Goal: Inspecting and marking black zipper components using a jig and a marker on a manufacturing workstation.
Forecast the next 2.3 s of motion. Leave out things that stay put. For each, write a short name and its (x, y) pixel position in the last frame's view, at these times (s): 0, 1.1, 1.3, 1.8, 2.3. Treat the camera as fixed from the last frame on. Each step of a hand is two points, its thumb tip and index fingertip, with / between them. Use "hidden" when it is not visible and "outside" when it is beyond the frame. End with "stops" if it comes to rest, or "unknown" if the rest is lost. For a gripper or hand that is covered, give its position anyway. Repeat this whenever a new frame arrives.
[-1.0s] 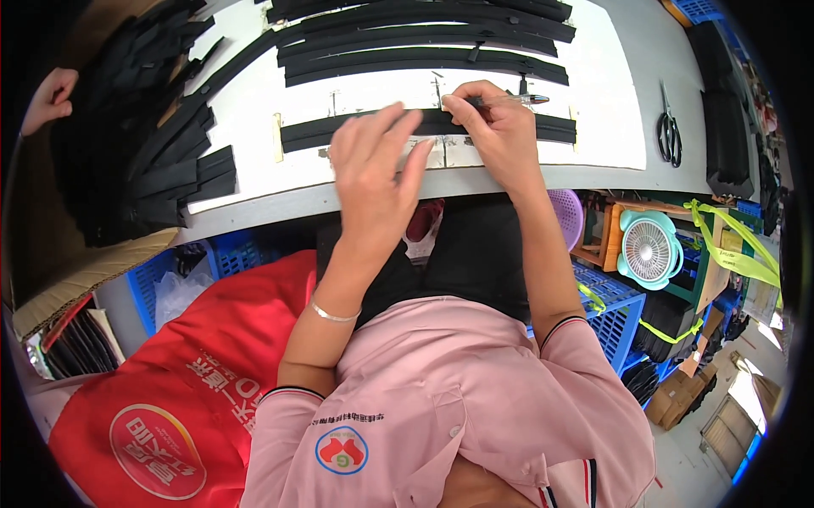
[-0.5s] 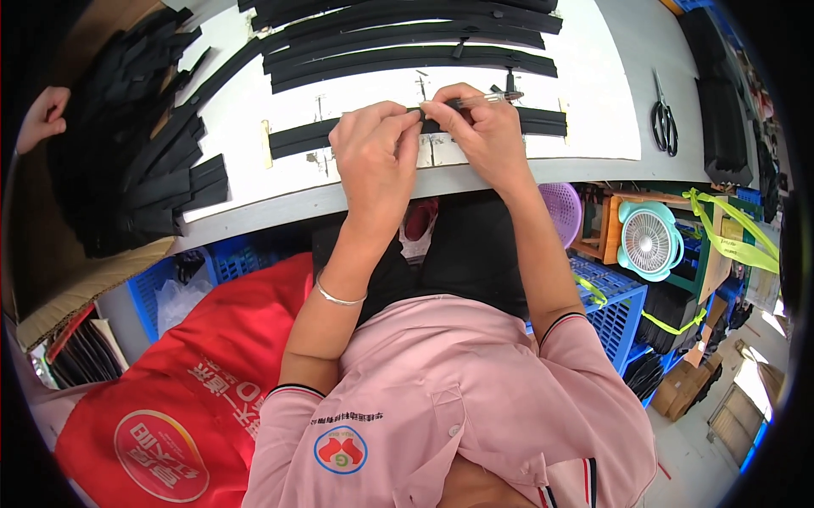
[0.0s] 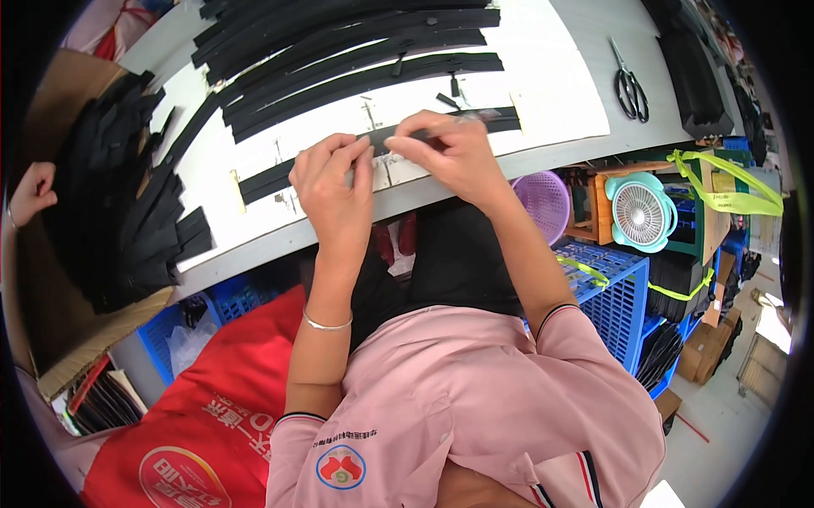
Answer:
marker pen: (450, 124) (511, 98) (502, 98) (510, 104) (503, 109)
left hand: (367, 153)/(364, 145) (458, 134)/(456, 121) stops
right hand: (402, 139)/(404, 140) (471, 99)/(470, 102) (465, 102)/(467, 103) (475, 105)/(473, 113) (469, 117)/(470, 120)

